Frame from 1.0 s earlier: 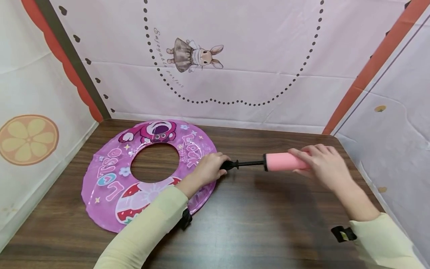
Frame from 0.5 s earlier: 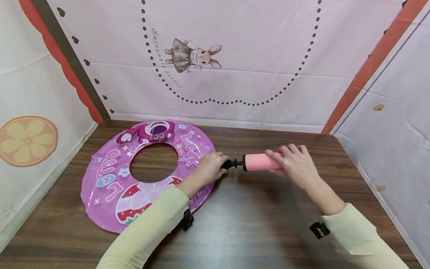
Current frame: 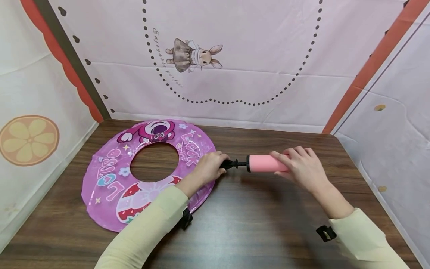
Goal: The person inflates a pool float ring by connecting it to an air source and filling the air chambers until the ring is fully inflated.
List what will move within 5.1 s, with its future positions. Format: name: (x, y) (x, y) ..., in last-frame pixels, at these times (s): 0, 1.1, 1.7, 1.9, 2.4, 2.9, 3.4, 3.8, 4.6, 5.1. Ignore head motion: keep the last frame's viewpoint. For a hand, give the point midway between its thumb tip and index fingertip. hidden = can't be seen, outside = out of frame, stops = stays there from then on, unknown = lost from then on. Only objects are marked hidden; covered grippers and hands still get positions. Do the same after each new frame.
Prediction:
pink hand air pump: (264, 163) (259, 163) (272, 162) (261, 162) (266, 163) (274, 162) (258, 163) (281, 159) (257, 162) (287, 158)
right hand: (270, 163) (266, 163) (284, 161) (268, 162) (274, 163) (287, 161) (264, 164) (295, 160) (262, 161) (302, 159)

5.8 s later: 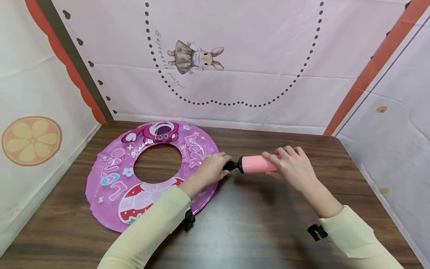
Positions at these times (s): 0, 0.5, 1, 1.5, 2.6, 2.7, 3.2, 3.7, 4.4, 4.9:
pink hand air pump: (258, 164) (290, 160) (258, 164) (275, 161) (268, 163) (275, 162) (265, 162) (262, 164) stops
right hand: (265, 164) (302, 161) (263, 164) (286, 161) (278, 162) (288, 161) (273, 161) (269, 164) stops

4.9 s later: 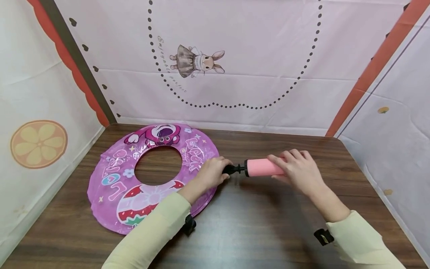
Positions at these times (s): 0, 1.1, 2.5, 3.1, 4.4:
right hand: (269, 167) (262, 168) (277, 165) (269, 166) (264, 165)

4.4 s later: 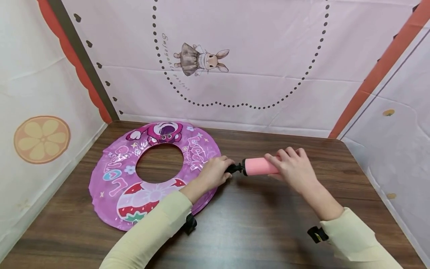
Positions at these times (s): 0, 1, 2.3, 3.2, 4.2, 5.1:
pink hand air pump: (261, 166) (271, 167) (269, 167) (294, 163) (280, 163) (260, 166)
right hand: (266, 166) (280, 165) (277, 166) (308, 164) (293, 163) (265, 167)

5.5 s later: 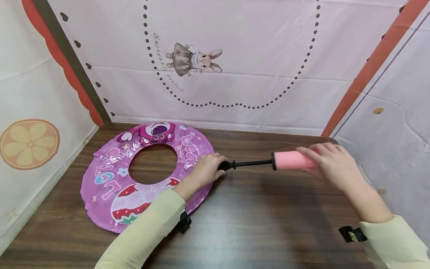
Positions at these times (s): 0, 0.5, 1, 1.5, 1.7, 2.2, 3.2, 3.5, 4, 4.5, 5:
pink hand air pump: (283, 161) (259, 164) (265, 164) (273, 162) (260, 162) (264, 163) (251, 164) (265, 164) (271, 162) (252, 165) (284, 158)
right hand: (297, 162) (265, 164) (275, 164) (288, 161) (267, 162) (272, 163) (256, 164) (275, 164) (282, 162) (257, 164) (295, 160)

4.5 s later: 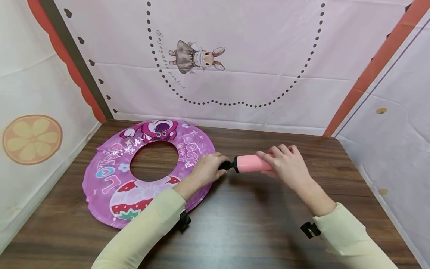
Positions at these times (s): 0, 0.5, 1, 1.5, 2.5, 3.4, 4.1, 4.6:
pink hand air pump: (254, 163) (286, 157) (255, 162) (267, 161) (258, 161) (256, 160) (285, 157) (256, 160)
right hand: (259, 162) (296, 159) (260, 161) (277, 161) (264, 161) (262, 159) (296, 158) (261, 159)

